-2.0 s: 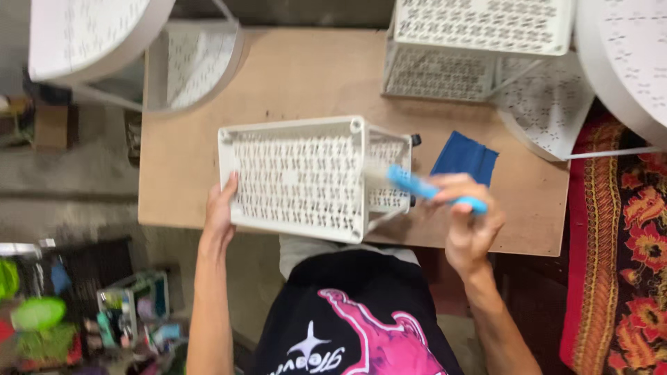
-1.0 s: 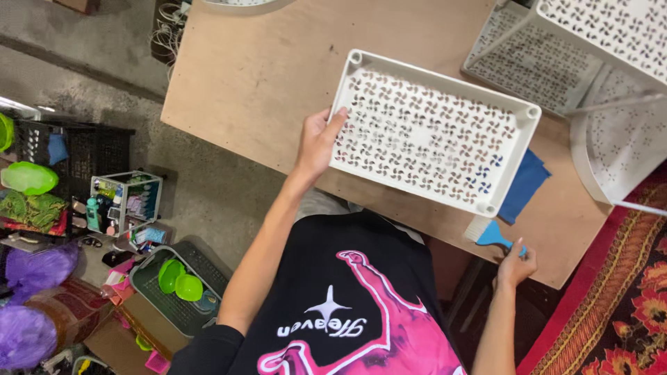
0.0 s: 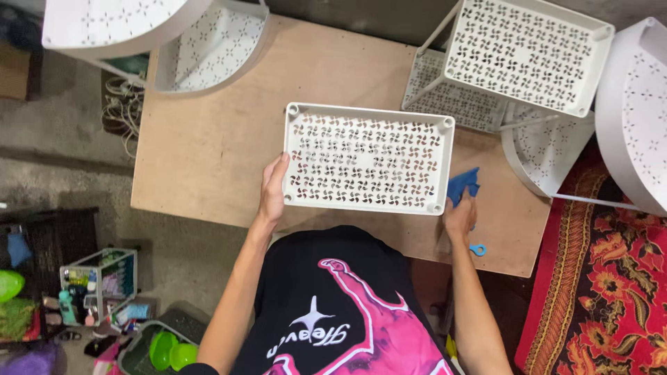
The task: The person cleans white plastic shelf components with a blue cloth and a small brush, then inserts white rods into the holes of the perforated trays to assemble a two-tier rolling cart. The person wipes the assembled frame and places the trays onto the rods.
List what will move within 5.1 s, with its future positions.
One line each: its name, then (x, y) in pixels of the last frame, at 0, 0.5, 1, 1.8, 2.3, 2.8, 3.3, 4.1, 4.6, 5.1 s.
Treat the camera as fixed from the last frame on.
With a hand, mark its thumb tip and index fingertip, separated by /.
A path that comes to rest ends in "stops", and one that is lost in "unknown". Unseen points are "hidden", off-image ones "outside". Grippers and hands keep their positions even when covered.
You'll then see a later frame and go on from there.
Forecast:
white two-tier rolling cart: (367, 160) (366, 159) (366, 162) (366, 167) (367, 168) (370, 170) (374, 172) (376, 171) (372, 169) (368, 171)
blue cloth: (463, 186) (501, 147) (312, 143) (322, 141) (406, 152) (420, 160) (353, 146) (336, 159) (407, 198) (393, 193)
right hand: (448, 196)/(473, 184) (496, 185)/(493, 168) (312, 175)/(311, 135) (310, 161)/(308, 129) (372, 155)/(392, 128) (385, 170)/(402, 139) (321, 161)/(331, 131) (308, 188)/(303, 163) (377, 230)/(371, 213) (362, 228)/(358, 207)

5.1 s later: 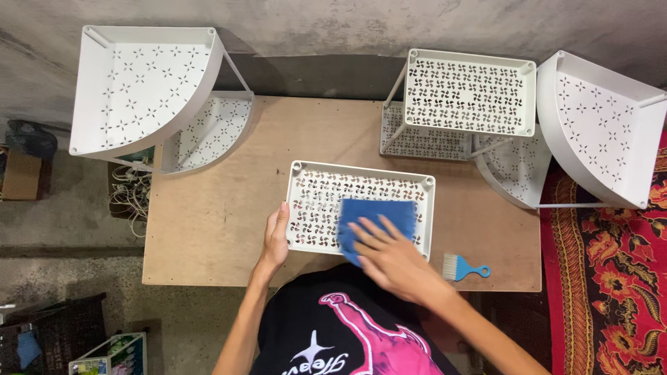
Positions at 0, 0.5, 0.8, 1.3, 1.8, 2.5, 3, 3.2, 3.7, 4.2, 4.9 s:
blue cloth: (376, 226) (322, 222) (377, 227) (392, 188) (400, 202) (355, 161) (300, 181) (299, 181) (385, 197) (323, 176) (397, 187)
right hand: (362, 261)/(355, 243) (316, 256)/(309, 241) (361, 261)/(362, 244) (367, 207)/(393, 176) (380, 229)/(389, 199) (367, 178)/(357, 167) (291, 175)/(284, 165) (289, 173)/(282, 164) (384, 187)/(381, 177) (315, 175)/(315, 171) (401, 183)/(397, 176)

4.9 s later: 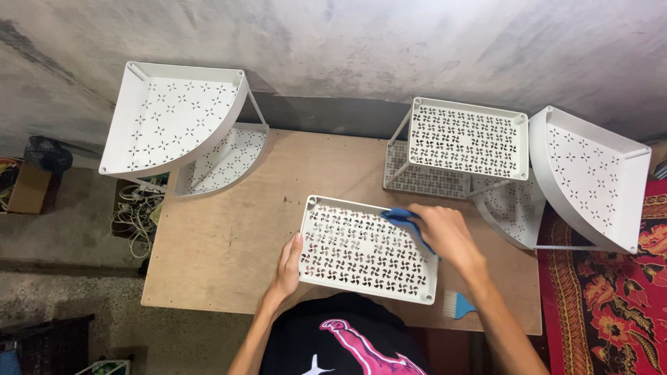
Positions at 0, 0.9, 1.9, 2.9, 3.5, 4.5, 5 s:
white two-tier rolling cart: (368, 249) (369, 247) (370, 247) (372, 247) (369, 247) (354, 232) (351, 255)
blue cloth: (407, 223) (418, 225) (398, 214) (436, 270) (435, 232) (401, 254) (380, 204)
left hand: (297, 235)/(317, 234) (297, 236)/(316, 235) (298, 237)/(318, 238) (300, 237)/(319, 240) (298, 238)/(318, 241) (293, 264)/(310, 254) (308, 266)/(281, 236)
right hand: (412, 219)/(407, 213) (423, 217)/(419, 212) (410, 217)/(401, 206) (438, 264)/(441, 266) (439, 228)/(441, 216) (396, 256)/(389, 254) (383, 222)/(381, 216)

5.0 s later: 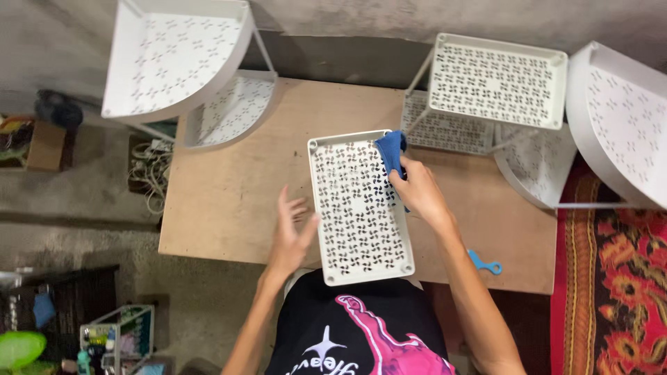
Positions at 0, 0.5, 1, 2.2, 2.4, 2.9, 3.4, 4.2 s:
blue cloth: (392, 154) (373, 146) (392, 208) (373, 172) (365, 155) (382, 195) (369, 153) (406, 239)
left hand: (315, 216)/(287, 188) (318, 196)/(299, 173) (317, 198)/(301, 172) (317, 197)/(300, 174) (316, 199)/(300, 175) stops
right hand: (395, 173)/(393, 168) (378, 159)/(377, 150) (394, 210)/(394, 200) (371, 155)/(373, 146) (370, 145)/(368, 130) (385, 182)/(387, 173) (375, 139)/(379, 140) (413, 227)/(411, 216)

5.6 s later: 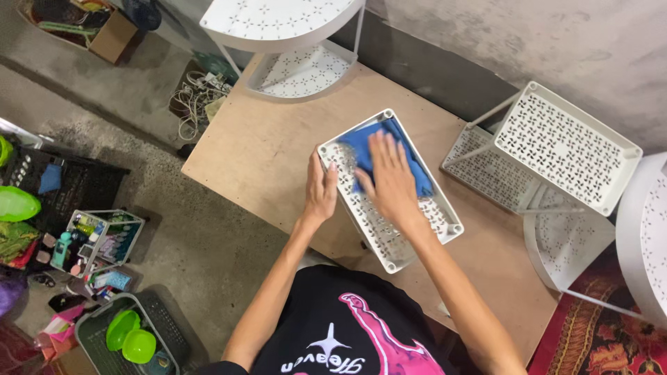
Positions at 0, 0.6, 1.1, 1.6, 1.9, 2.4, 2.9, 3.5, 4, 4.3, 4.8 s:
white two-tier rolling cart: (389, 191) (394, 189) (393, 192) (398, 185) (399, 183) (401, 188) (392, 186) (416, 185) (397, 208) (387, 210) (387, 210)
blue cloth: (386, 158) (370, 158) (411, 239) (393, 153) (428, 198) (412, 229) (474, 243) (455, 242) (432, 229) (416, 250) (424, 225)
left hand: (332, 165)/(321, 144) (336, 165)/(324, 142) (335, 163)/(329, 141) (341, 164)/(328, 144) (343, 165)/(329, 148) (347, 169)/(335, 149) (343, 170)/(331, 151) (364, 179)/(341, 147) (351, 176)/(343, 160) (343, 171)/(336, 158) (344, 166)/(338, 154)
right hand: (357, 173)/(368, 138) (348, 186)/(345, 156) (414, 281)/(389, 254) (368, 172)/(366, 143) (405, 205)/(418, 179) (426, 232)/(412, 233) (481, 254)/(462, 266) (460, 243)/(443, 246) (444, 227)/(433, 223) (422, 249)/(418, 247) (433, 222)/(426, 221)

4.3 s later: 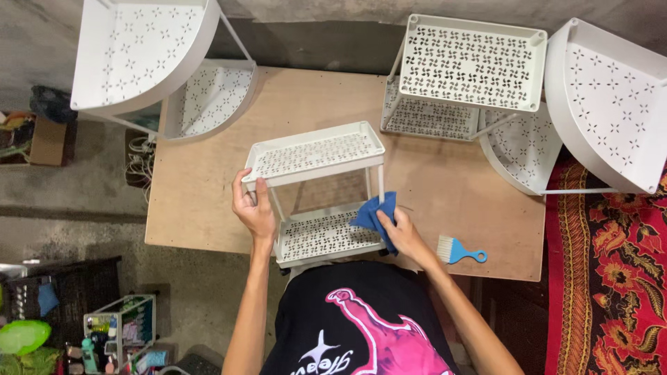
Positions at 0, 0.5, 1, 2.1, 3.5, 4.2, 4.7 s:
white two-tier rolling cart: (321, 195) (322, 195) (324, 192) (324, 195) (331, 198) (337, 195) (332, 197)
blue cloth: (376, 217) (374, 191) (375, 180) (376, 192) (377, 199) stops
left hand: (261, 178)/(251, 169) (260, 173)/(252, 165) (267, 173)/(258, 164) (267, 171)/(257, 162) (271, 172)/(261, 169) (377, 148)/(385, 131) (368, 155)/(390, 133)
right hand: (380, 213)/(378, 212) (379, 184)/(375, 186) (379, 167)/(376, 172) (379, 183)/(378, 183) (389, 190)/(382, 191) stops

